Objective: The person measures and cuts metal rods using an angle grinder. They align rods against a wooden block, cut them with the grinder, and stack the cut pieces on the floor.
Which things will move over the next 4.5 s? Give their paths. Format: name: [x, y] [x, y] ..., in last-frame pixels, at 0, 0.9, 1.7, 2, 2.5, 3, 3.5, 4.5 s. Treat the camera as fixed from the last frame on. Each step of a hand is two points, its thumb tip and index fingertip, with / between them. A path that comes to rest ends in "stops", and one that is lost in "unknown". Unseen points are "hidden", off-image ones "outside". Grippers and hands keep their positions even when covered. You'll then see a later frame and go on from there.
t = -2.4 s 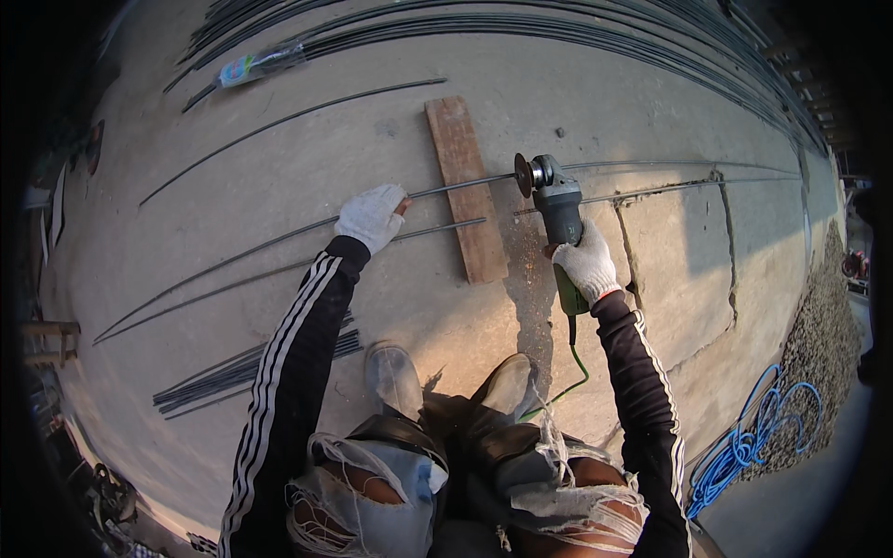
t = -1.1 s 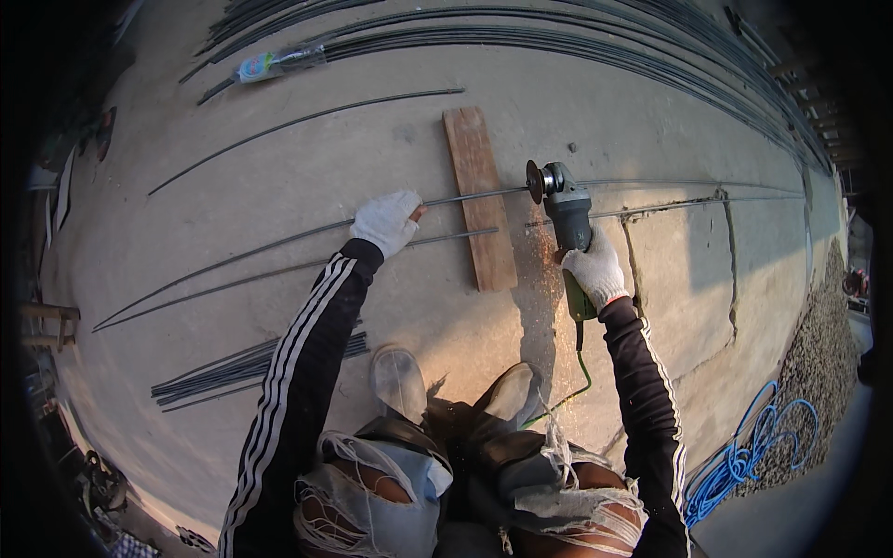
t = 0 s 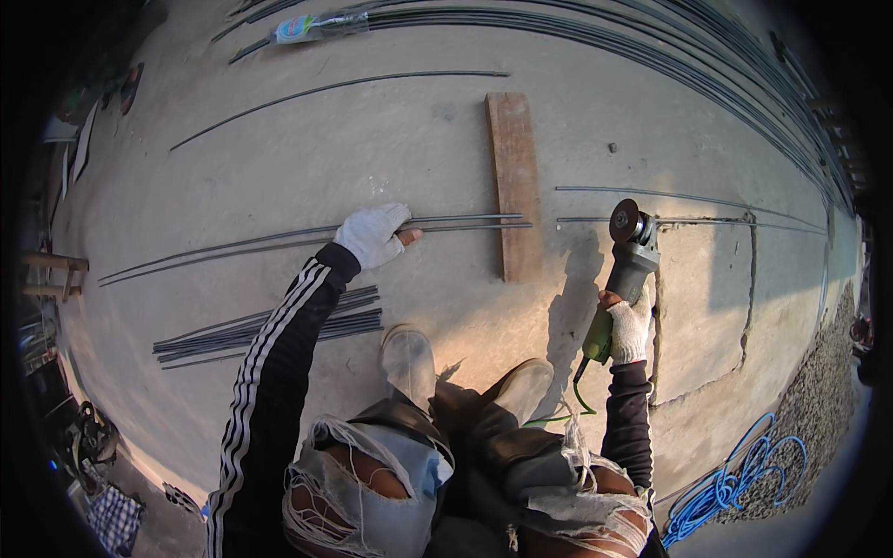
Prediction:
green and grey angle grinder: [625, 276] [641, 317] [642, 316] [640, 325] [636, 325] [636, 318] [629, 305] [589, 248]
thin steel rod: [310, 232] [387, 163] [411, 165] [458, 163] [457, 166] [466, 156] stops
thin steel rod: [310, 241] [378, 155] [402, 162] [453, 154] [459, 173] [474, 191] [498, 200] [482, 209]
left hand: [411, 231]/[402, 219] [586, 146]/[585, 130] [429, 169]/[433, 151] [549, 158]/[558, 143] [421, 191]/[421, 169] [427, 207]/[419, 201] [468, 209]/[458, 200] [468, 217]/[460, 211]
right hand: [608, 297]/[625, 279] [623, 330]/[638, 317] [624, 330]/[638, 317] [622, 336]/[635, 326] [619, 337]/[632, 328] [618, 334]/[634, 318] [606, 324]/[626, 309] [575, 283]/[591, 268]

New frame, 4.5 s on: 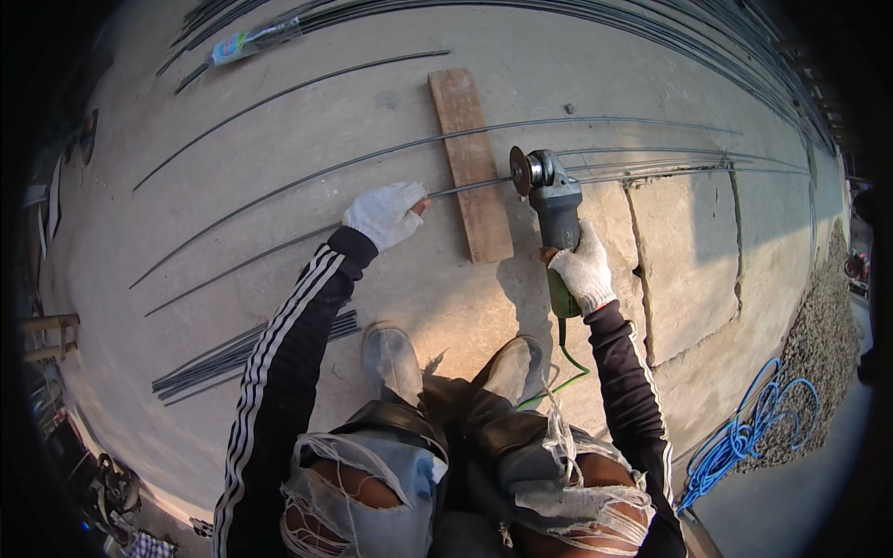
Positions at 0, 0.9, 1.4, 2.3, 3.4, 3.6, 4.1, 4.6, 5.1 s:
green and grey angle grinder: [558, 216] [556, 217] [556, 221] [556, 220] [558, 219] [558, 218] [557, 217] [565, 231] [595, 248]
thin steel rod: [435, 194] [434, 194] [435, 195] [435, 196] [435, 197] [434, 196] [433, 196] [315, 239] [258, 283]
left hand: [425, 204]/[417, 199] [427, 204]/[419, 199] [427, 204]/[420, 200] [430, 203]/[421, 201] [429, 203]/[424, 199] [430, 203]/[423, 199] [431, 203]/[425, 196] [430, 204]/[423, 199] [321, 245]/[308, 242]
right hand: [549, 255]/[564, 237] [545, 255]/[561, 237] [547, 258]/[566, 241] [547, 258]/[566, 239] [548, 256]/[564, 238] [549, 256]/[566, 238] [550, 255]/[565, 236] [550, 262]/[568, 244] [574, 271]/[592, 252]

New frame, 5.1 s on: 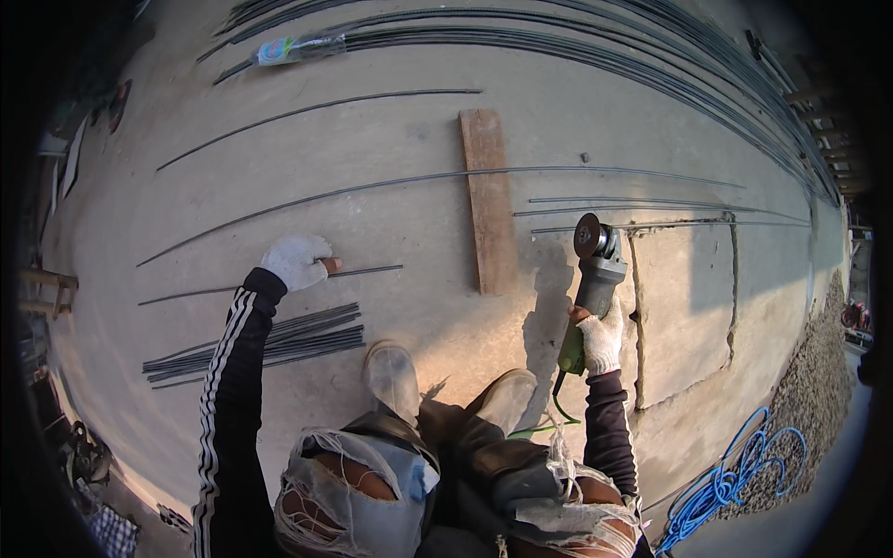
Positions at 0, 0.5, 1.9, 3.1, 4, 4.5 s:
green and grey angle grinder: [594, 289] [594, 294] [589, 299] [572, 252] [560, 232] [559, 231]
thin steel rod: [438, 176] [432, 177] [432, 188] [454, 196] stops
left hand: [340, 257]/[327, 253] [357, 200]/[356, 193] [350, 208]/[346, 199] [436, 203]/[427, 195] [431, 202]/[431, 186] [434, 199]/[432, 187]
right hand: [573, 309]/[592, 293] [576, 316]/[593, 302] [572, 321]/[586, 307] [554, 282]/[572, 264] [548, 262]/[560, 246] [546, 262]/[561, 246]

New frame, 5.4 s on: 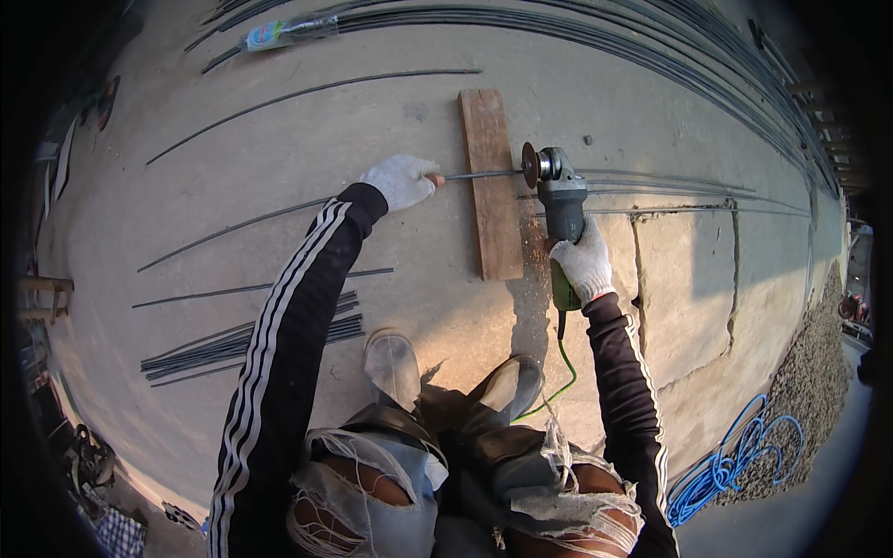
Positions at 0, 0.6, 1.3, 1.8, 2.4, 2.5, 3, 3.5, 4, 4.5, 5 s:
green and grey angle grinder: [562, 213] [562, 211] [566, 218] [564, 211] [564, 221] [569, 233] [607, 248] [589, 247] [565, 257] [557, 257] [552, 262]
thin steel rod: [446, 177] [445, 179] [444, 179] [436, 182] [323, 210] [325, 215] [329, 212] [307, 224] stops
left hand: [440, 183]/[432, 172] [440, 185]/[433, 173] [437, 186]/[433, 175] [433, 188]/[433, 179] [434, 188]/[433, 180] [435, 188]/[432, 182] [385, 195]/[378, 188] [482, 288]/[482, 265] [512, 320]/[508, 316] [508, 322]/[507, 324] [505, 326]/[504, 327]
right hand: [554, 246]/[567, 229] [553, 244]/[567, 228] [555, 250]/[570, 233] [557, 244]/[568, 229] [557, 253]/[572, 238] [559, 263]/[574, 248] [583, 269]/[599, 253] [551, 269]/[578, 253] [529, 276]/[560, 256] [526, 279]/[551, 261] [525, 283]/[547, 267]

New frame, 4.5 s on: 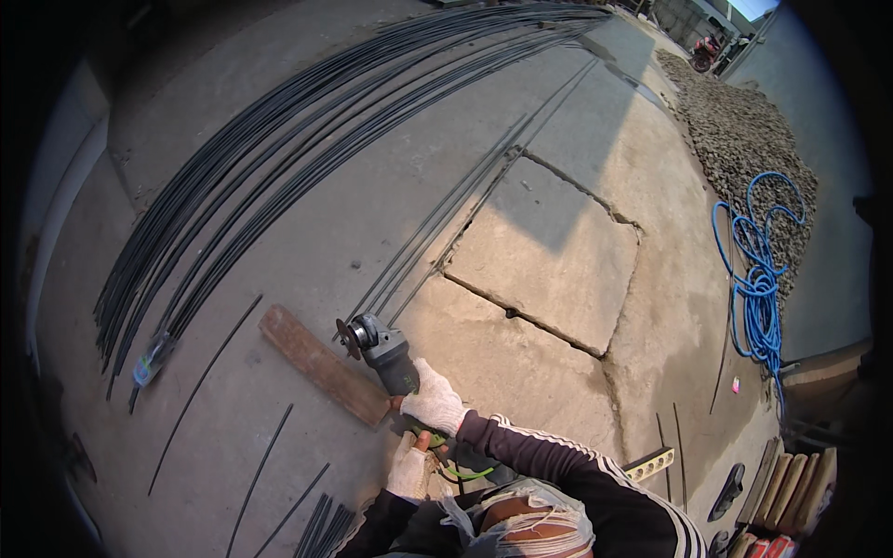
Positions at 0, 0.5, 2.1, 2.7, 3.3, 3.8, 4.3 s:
green and grey angle grinder: [395, 371] [397, 376] [529, 312] [534, 314] [536, 313] [538, 314] [521, 318]
pair of thin steel rods: [441, 209] [441, 209] [441, 209] [442, 232] [448, 231] [443, 231] [446, 314]
left hand: [422, 433]/[429, 432] [425, 437]/[431, 435] [374, 336]/[355, 309] [365, 319]/[357, 312] [384, 316]/[377, 308] [364, 325]/[359, 321] [382, 408]/[389, 405]
right hand: [395, 403]/[408, 370] [397, 405]/[408, 376] [521, 320]/[529, 315] [535, 326]/[537, 317] [537, 325]/[538, 316] [530, 325]/[546, 320] [459, 328]/[453, 330]

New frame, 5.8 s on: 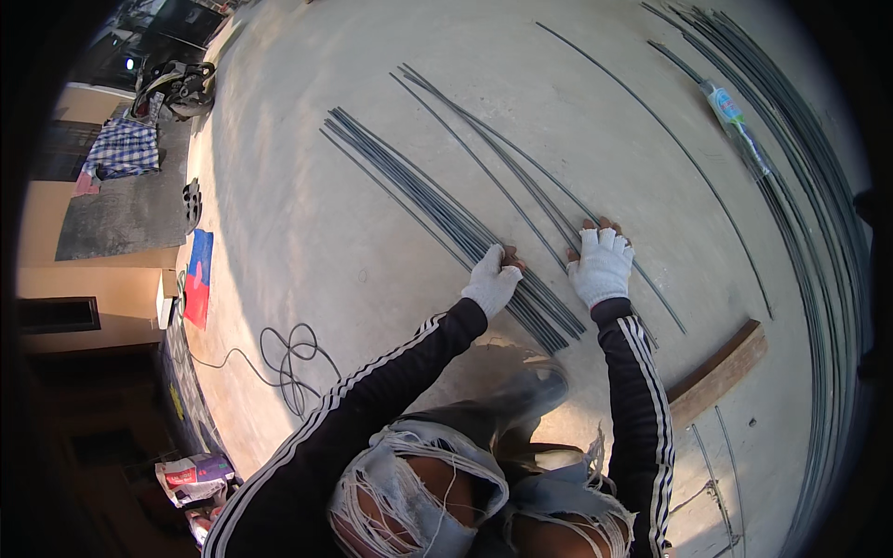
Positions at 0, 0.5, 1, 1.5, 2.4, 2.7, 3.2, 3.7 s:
thin steel rod: [488, 173] [523, 209] [497, 181] [488, 173] [487, 174] [487, 169] [493, 130] [472, 125]
thin steel rod: [523, 181] [542, 206] [504, 179] [492, 172] [478, 175] [479, 169] [485, 132] [519, 142]
pair of thin steel rods: [537, 179] [542, 206] [506, 178] [495, 170] [494, 170] [494, 165] [495, 127] [705, 279]
left hand: [511, 267]/[514, 258] [537, 237]/[536, 233] [535, 230]/[534, 232] [540, 229]/[540, 233] [561, 230]/[551, 240] [559, 230]/[550, 234] [516, 123]/[524, 150] [624, 181]/[603, 210]
right hand: [574, 254]/[589, 223] [565, 290]/[579, 264] [558, 286]/[572, 260] [563, 286]/[572, 264] [573, 295]/[585, 266] [578, 291]/[588, 266] [574, 265]/[589, 266] [579, 255]/[595, 241]

